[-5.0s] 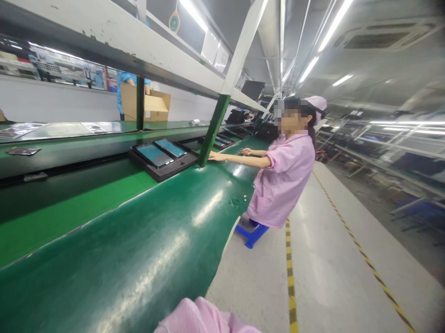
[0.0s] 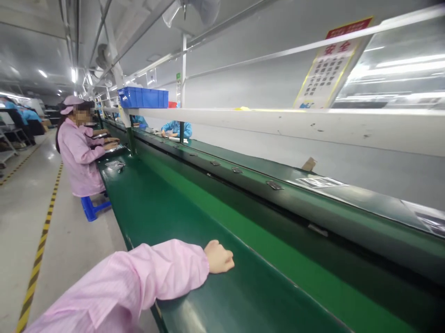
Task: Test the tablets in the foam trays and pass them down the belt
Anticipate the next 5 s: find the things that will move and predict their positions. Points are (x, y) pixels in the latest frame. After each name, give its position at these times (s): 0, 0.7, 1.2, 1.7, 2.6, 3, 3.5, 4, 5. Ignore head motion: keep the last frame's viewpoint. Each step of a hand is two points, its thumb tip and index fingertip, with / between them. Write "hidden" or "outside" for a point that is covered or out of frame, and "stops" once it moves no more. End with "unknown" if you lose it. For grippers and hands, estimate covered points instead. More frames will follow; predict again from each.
white cable with yellowish plug: hidden hidden hidden hidden outside outside (385, 288) (388, 291) (386, 288)
left hand: (236, 266)/(228, 262) (239, 251)/(233, 247) (241, 249)/(234, 245) (281, 265)/(272, 272) (395, 316)/(373, 308) (403, 301)/(379, 299) (386, 283)/(371, 281) (382, 280)/(374, 278) (380, 277)/(379, 273)

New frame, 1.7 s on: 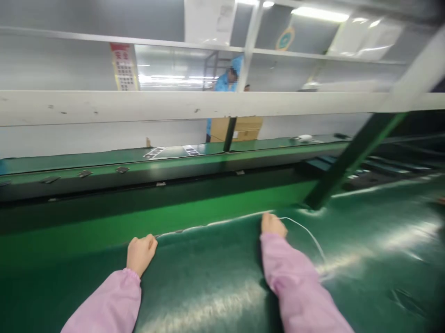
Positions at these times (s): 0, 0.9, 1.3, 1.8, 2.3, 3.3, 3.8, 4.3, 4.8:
white cable with yellowish plug: hidden (199, 212) (199, 212) (185, 201) (186, 202) (185, 201) (187, 202) (187, 201) (188, 205)
left hand: (152, 238)/(151, 248) (192, 210)/(188, 214) (189, 202)/(187, 208) (183, 199)/(182, 202) (182, 199)/(182, 200) (182, 198)/(182, 196) (185, 199)/(184, 199) (185, 199)/(184, 199) (188, 202)/(186, 201)

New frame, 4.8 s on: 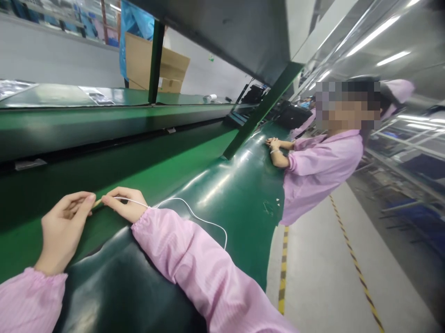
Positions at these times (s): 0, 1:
white cable with yellowish plug: (97, 203) (87, 231)
left hand: (96, 198)/(92, 195) (90, 242)/(79, 224)
right hand: (101, 199)/(104, 202) (92, 229)/(94, 224)

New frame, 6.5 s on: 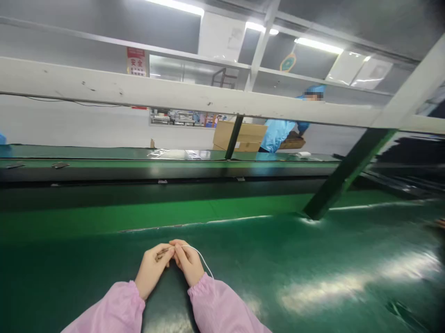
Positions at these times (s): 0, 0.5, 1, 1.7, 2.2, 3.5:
white cable with yellowish plug: (174, 245) (163, 242) (164, 240) (229, 212) (215, 227) (210, 223)
left hand: (177, 249)/(177, 250) (160, 235)/(155, 252) (155, 231)/(152, 245) (154, 230)/(153, 241) (153, 229)/(152, 238) (155, 230)/(152, 237)
right hand: (177, 242)/(168, 251) (171, 251)/(170, 240) (173, 245)/(176, 247) (218, 220)/(218, 223) (205, 222)/(207, 228) (210, 223)/(208, 222)

